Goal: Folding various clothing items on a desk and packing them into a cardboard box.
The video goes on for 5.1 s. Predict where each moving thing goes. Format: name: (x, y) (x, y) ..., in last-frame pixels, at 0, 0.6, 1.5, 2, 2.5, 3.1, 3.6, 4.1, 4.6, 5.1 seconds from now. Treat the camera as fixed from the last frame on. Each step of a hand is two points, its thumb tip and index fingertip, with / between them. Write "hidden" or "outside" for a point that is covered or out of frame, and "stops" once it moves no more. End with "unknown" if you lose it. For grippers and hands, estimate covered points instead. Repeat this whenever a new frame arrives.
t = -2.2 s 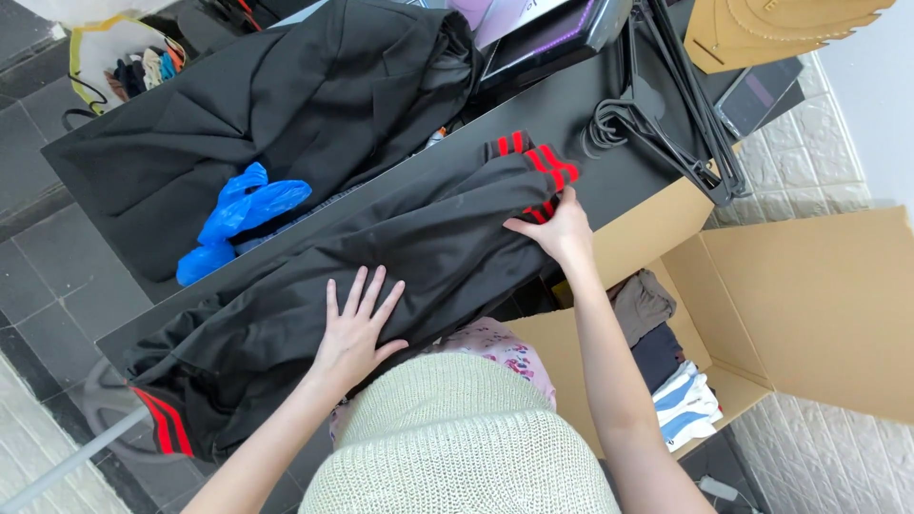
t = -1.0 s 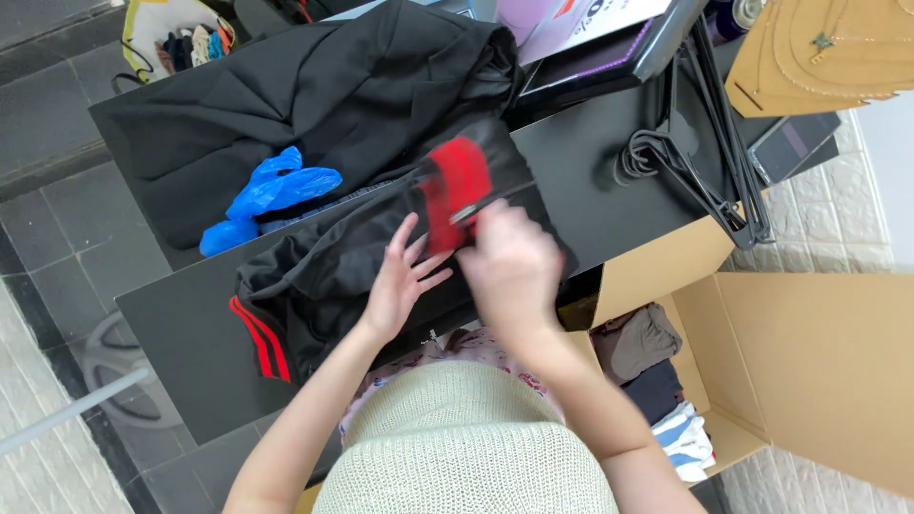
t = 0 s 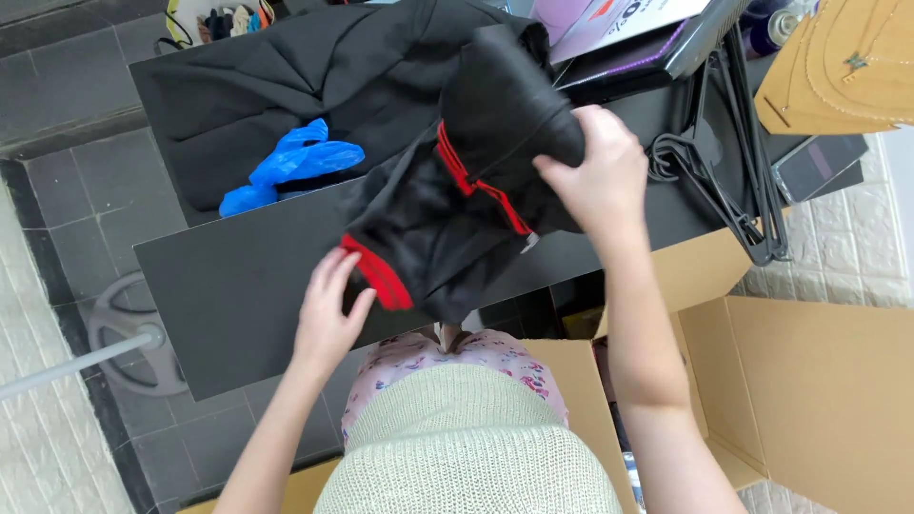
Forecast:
black zip jacket with red stripes: (457, 186) (437, 220) (482, 174) (488, 214) (484, 214) (480, 226) (556, 330) (612, 472) (727, 436) (755, 360)
left hand: (370, 289)/(357, 255) (375, 181)/(357, 154) (406, 176)/(407, 150) (398, 224)/(411, 221) (471, 240)/(469, 181) (457, 215)/(422, 184) (540, 317)/(535, 268) (619, 469)/(609, 410) (720, 433)/(712, 401) (739, 347)/(761, 331)
right hand: (541, 160)/(566, 127) (474, 265)/(488, 254) (535, 222)/(568, 182) (564, 263)/(547, 258) (529, 246)/(548, 203) (517, 253)/(528, 246) (589, 374)/(587, 362) (628, 503)/(618, 501) (725, 474)/(730, 469) (733, 386)/(754, 390)

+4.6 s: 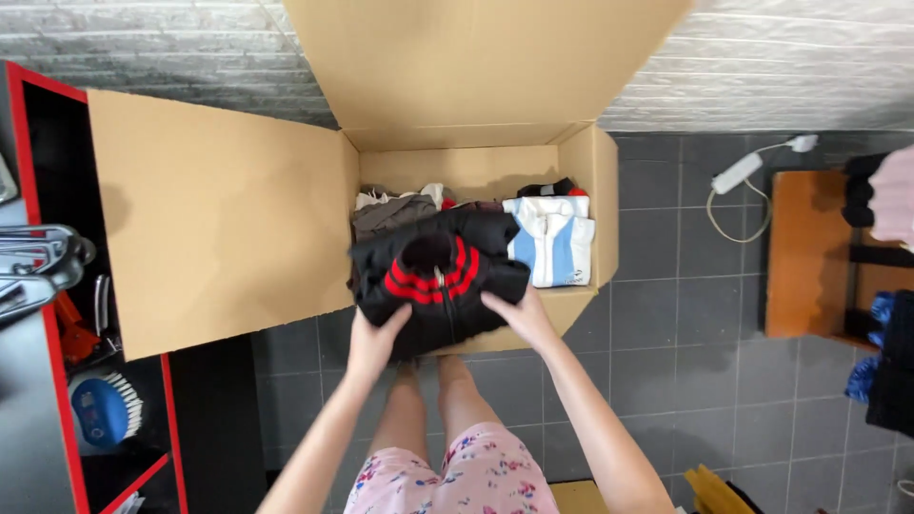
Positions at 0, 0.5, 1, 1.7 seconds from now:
black zip jacket with red stripes: (436, 278) (419, 141) (402, 170) (402, 168)
left hand: (411, 306)/(386, 284) (390, 166)/(373, 135) (358, 192)/(355, 167) (384, 202)/(400, 175)
right hand: (477, 299)/(493, 267) (452, 171)/(467, 141) (439, 191)/(443, 175) (434, 196)/(415, 169)

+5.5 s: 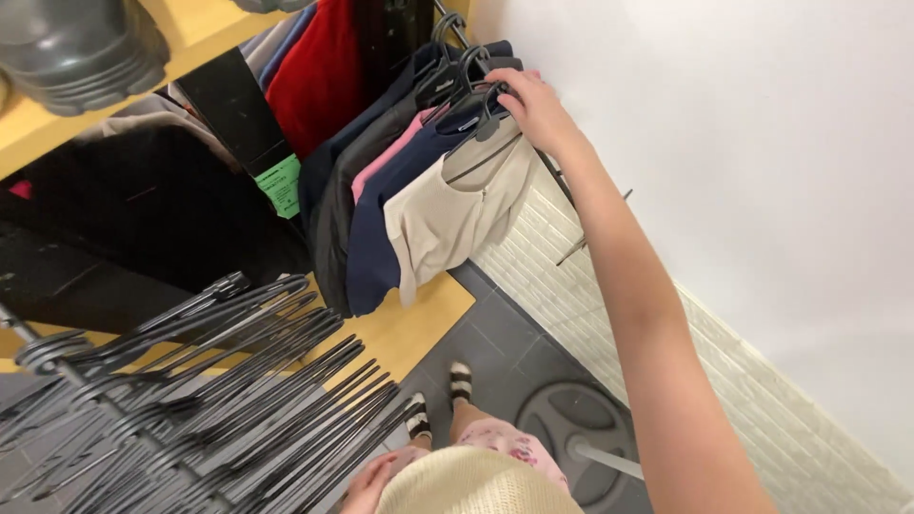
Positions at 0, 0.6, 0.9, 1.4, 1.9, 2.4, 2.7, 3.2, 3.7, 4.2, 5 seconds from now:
cream ribbed sweater: (457, 207) (453, 223) (421, 268) (479, 243) (472, 237) (422, 271) (483, 257) (503, 277) (441, 321) (552, 391) outside
navy sweatshirt on a hanger: (383, 214) (383, 214) (383, 214) (445, 166) (447, 158) (488, 205) (496, 222) (516, 245) (440, 303) (577, 364) outside
pink top on a hanger: (388, 154) (388, 154) (388, 154) (388, 154) (388, 154) (388, 154) (439, 172) (451, 202) (448, 284) (586, 341) outside
black plastic hanger: (488, 131) (473, 199) (491, 213) (473, 224) (469, 222) (478, 228) (478, 243) (494, 262) (467, 310) (572, 379) outside
left hand: (392, 457)/(405, 453) (459, 256)/(450, 229) (476, 210)/(485, 212) (468, 201)/(470, 196) (462, 190)/(453, 187) (456, 236)/(467, 197) (462, 255)/(474, 217) (486, 229)/(477, 204) (508, 285)/(537, 258) (536, 359)/(569, 355) outside
right hand: (506, 92)/(489, 83) (489, 178)/(478, 178) (476, 168)/(483, 173) (489, 66)/(487, 59) (490, 55)/(495, 55) (478, 138)/(474, 129) (486, 51)/(473, 51) (484, 157)/(483, 158) (535, 291)/(536, 275) (578, 422)/(588, 408) outside

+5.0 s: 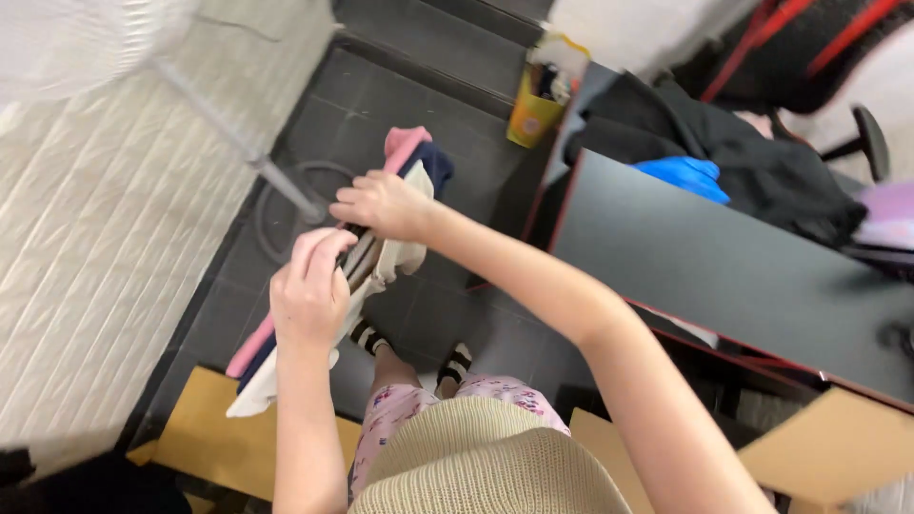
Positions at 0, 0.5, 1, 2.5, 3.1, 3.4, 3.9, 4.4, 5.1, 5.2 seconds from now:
cream ribbed sweater: (364, 278) (467, 190) outside (740, 137) (756, 80) (606, 111) (421, 312) (517, 354) (681, 376) (706, 399)
navy sweatshirt on a hanger: (414, 168) (557, 124) outside (694, 221) (708, 160) stops
pink top on a hanger: (400, 150) (565, 78) outside (777, 249) stops
black plastic hanger: (357, 257) (446, 130) outside (869, 141) (748, 5) (593, 72) (472, 264) (587, 329) (846, 427) (902, 463)
left hand: (323, 256)/(355, 237) (434, 226)/(420, 200) (552, 165)/(541, 126) (710, 203)/(724, 173) (591, 175)/(587, 150) (450, 189)/(418, 159) (311, 291)/(271, 287) (488, 298)/(489, 299) (670, 319)/(659, 331) (706, 366)/(693, 376)
right hand: (356, 226)/(345, 216) (476, 105)/(468, 104) outside (844, 162)/(849, 150) (731, 32)/(728, 35) (592, 60)/(594, 67) (493, 266)/(485, 254) (593, 321)/(605, 339) (843, 433)/(847, 413) (892, 463)/(907, 447)

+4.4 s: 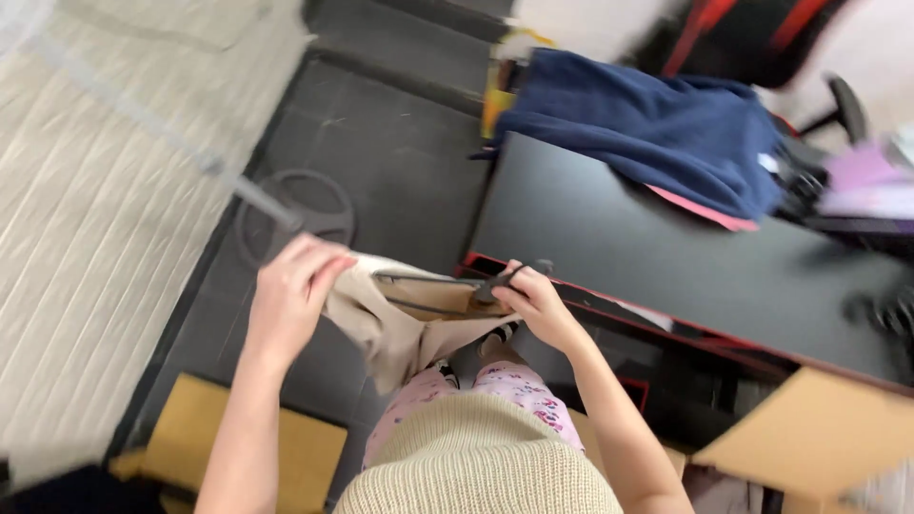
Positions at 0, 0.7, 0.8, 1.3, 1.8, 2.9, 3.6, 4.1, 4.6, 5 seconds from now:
cream ribbed sweater: (400, 321) (580, 340) (606, 362) (704, 384) (778, 393) (788, 408) (907, 399) outside (901, 199) (669, 225)
black plastic hanger: (478, 296) (761, 389) (818, 424) outside outside outside stops
left hand: (349, 261)/(355, 264) (562, 280)/(554, 294) (604, 328)/(592, 340) (688, 382)/(676, 393) (750, 398)/(733, 407) (805, 354)/(806, 341) (852, 227)/(849, 210) unknown
right hand: (493, 289)/(508, 307) (772, 398)/(779, 377) (823, 427)/(843, 410) outside (900, 313)/outside (792, 476)/(795, 476) outside outside (811, 378)/(797, 343) (581, 297)/(586, 280)

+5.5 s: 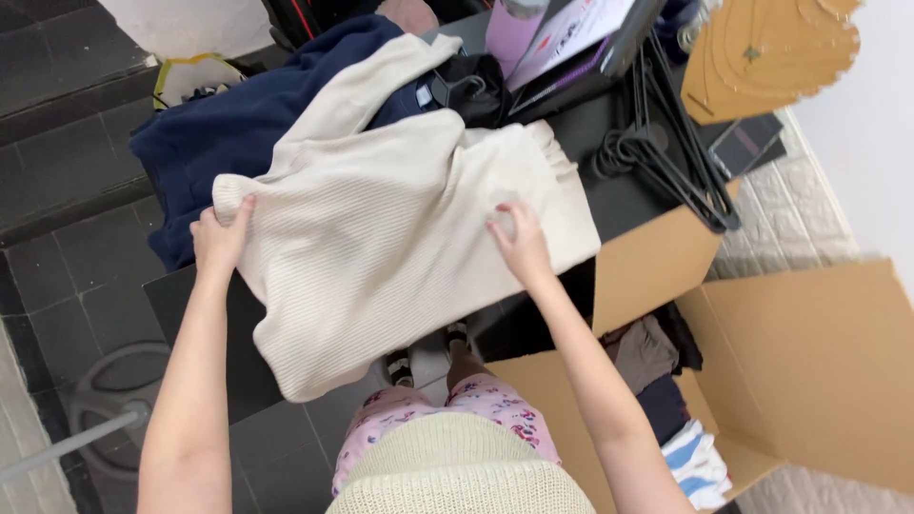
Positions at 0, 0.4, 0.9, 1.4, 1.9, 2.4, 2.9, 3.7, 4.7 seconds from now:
cream ribbed sweater: (393, 236) (381, 227) (400, 219) (398, 232) (392, 244) (401, 262) (396, 257) (382, 219) (361, 230)
left hand: (251, 197)/(217, 210) (198, 144)/(186, 151) (244, 226)/(203, 217) (332, 360)/(308, 372) (297, 389)/(295, 395) (346, 412)/(335, 407) (323, 445)/(317, 432) (266, 334)/(225, 336) (273, 340)/(282, 326)
right hand: (486, 223)/(495, 208) (516, 164)/(519, 155) (544, 200)/(549, 184) (577, 258)/(600, 255) (571, 287)/(575, 286) (594, 289)/(608, 272) (598, 290)/(597, 268) (540, 202)/(553, 178) (412, 379)/(388, 350)

